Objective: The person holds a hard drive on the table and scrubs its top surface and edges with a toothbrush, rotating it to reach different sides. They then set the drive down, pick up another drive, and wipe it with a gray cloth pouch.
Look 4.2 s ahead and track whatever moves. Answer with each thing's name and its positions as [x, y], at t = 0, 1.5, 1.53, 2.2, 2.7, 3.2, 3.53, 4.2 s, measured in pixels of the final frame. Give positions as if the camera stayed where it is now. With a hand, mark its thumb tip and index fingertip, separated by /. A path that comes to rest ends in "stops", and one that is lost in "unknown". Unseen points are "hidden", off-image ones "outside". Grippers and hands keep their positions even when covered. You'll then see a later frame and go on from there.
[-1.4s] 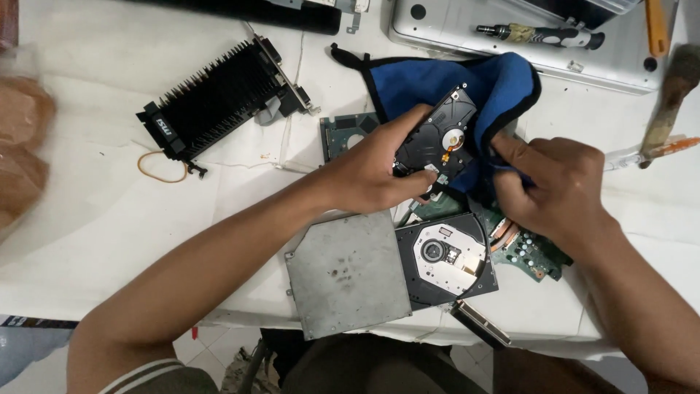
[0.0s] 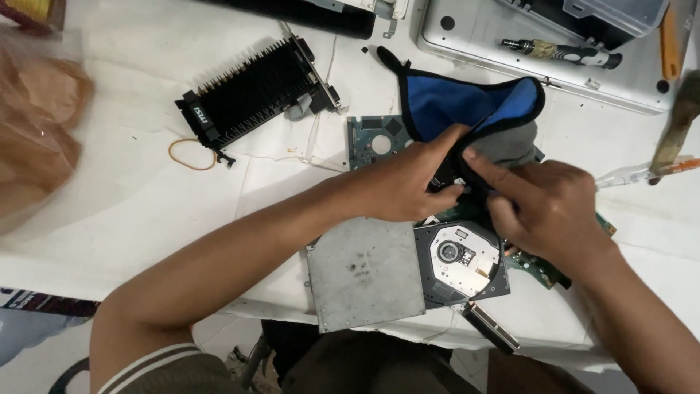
black laptop hard drive: [450, 166] [456, 154] [456, 153] [439, 185] [454, 138] [462, 143] [461, 143] [457, 136]
blue and gray cloth: [487, 120] [484, 120] [485, 119] [485, 128] [493, 111] [500, 103] stops
left hand: [465, 194]/[476, 138] [461, 184]/[476, 150] [461, 184]/[478, 152] [455, 203]/[483, 137] [469, 182]/[478, 127] [471, 171]/[477, 123] [471, 170]/[478, 130] [469, 163]/[474, 145]
right hand: [500, 187]/[467, 162] [508, 190]/[468, 178] [509, 190]/[468, 178] [486, 201]/[449, 188] [510, 181]/[477, 165] [534, 165]/[508, 137] [525, 171]/[500, 142] [516, 178]/[487, 160]

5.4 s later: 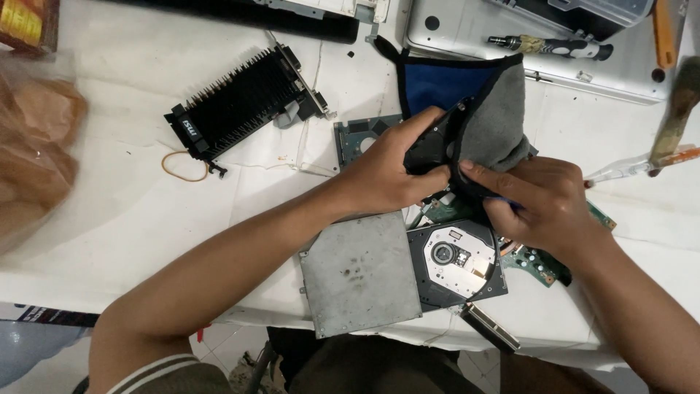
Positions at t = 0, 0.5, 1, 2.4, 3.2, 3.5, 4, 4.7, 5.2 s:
right hand: [501, 182]/[467, 169] [494, 185]/[466, 169] [494, 185]/[466, 169] [484, 189]/[460, 174] [483, 190]/[461, 176] [482, 190]/[461, 176] [482, 190]/[461, 176] [479, 188]/[463, 158] [489, 178]/[472, 155]

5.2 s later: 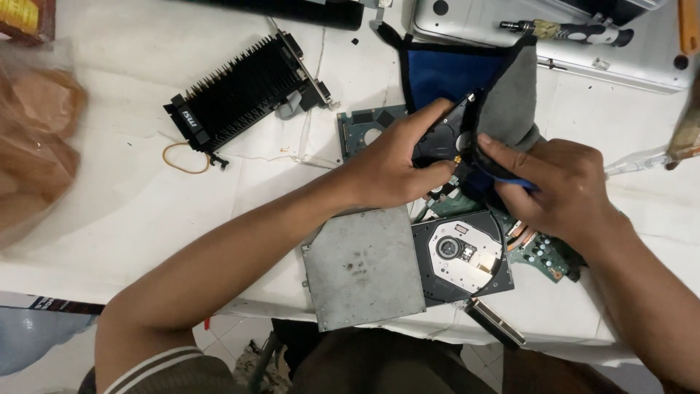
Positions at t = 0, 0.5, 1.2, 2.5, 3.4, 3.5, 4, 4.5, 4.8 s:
black laptop hard drive: [451, 137] [441, 141] [449, 138] [450, 154] [448, 176] [432, 186] [447, 162] [453, 157] [443, 162]
blue and gray cloth: [488, 96] [484, 102] [484, 91] [485, 98] [481, 100] [474, 109] [481, 97] [488, 92] [479, 98]
left hand: [460, 161]/[472, 140] [456, 154]/[472, 140] [462, 152]/[478, 123] [459, 168]/[460, 167] [459, 213]/[465, 150] [455, 208]/[460, 159] [471, 194]/[473, 148] [468, 184]/[470, 164] [461, 187]/[455, 177]
right hand: [499, 171]/[482, 148] [490, 185]/[475, 156] [504, 169]/[487, 146] [497, 182]/[482, 157] [485, 186]/[466, 156] [472, 200]/[447, 172] [507, 171]/[475, 150] [496, 173]/[474, 144] [492, 181]/[460, 159]

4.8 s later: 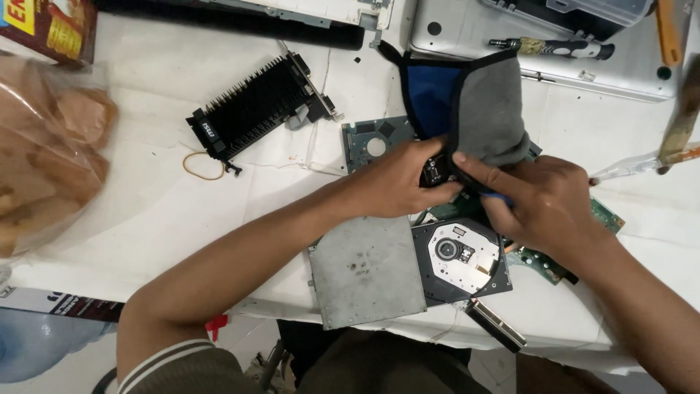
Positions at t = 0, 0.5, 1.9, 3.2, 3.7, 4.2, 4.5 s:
black laptop hard drive: [440, 169] [432, 171] [440, 151] [441, 146] [437, 147] [444, 143] [438, 146]
blue and gray cloth: [472, 109] [467, 115] [480, 107] [481, 103] [477, 111] [484, 100] [477, 105]
left hand: [458, 192]/[451, 183] [456, 193]/[454, 180] [453, 170]/[466, 130] [459, 165]/[463, 117] [447, 165]/[463, 126] [448, 166]/[461, 131] [448, 165]/[461, 133]
right hand: [488, 187]/[456, 165] [487, 190]/[456, 173] [514, 173]/[481, 159] [505, 173]/[481, 157] [490, 180]/[474, 161] [509, 170]/[486, 157] [500, 172]/[474, 166]

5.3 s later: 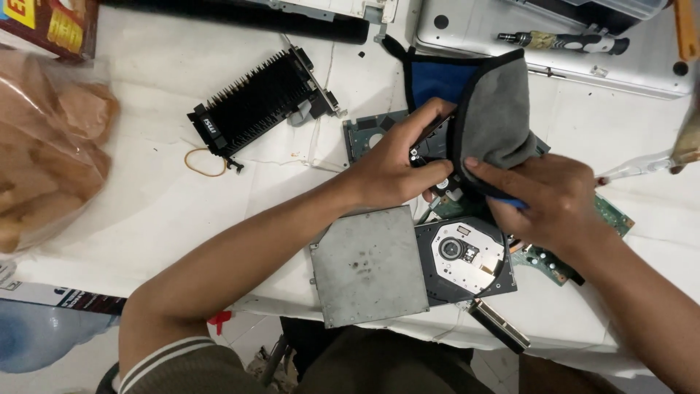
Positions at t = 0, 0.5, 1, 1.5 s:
blue and gray cloth: [479, 107] [489, 97] [486, 93] [475, 107]
right hand: [498, 176]/[477, 163] [508, 167]/[489, 151] [512, 163]/[491, 154] [495, 178]/[476, 169]

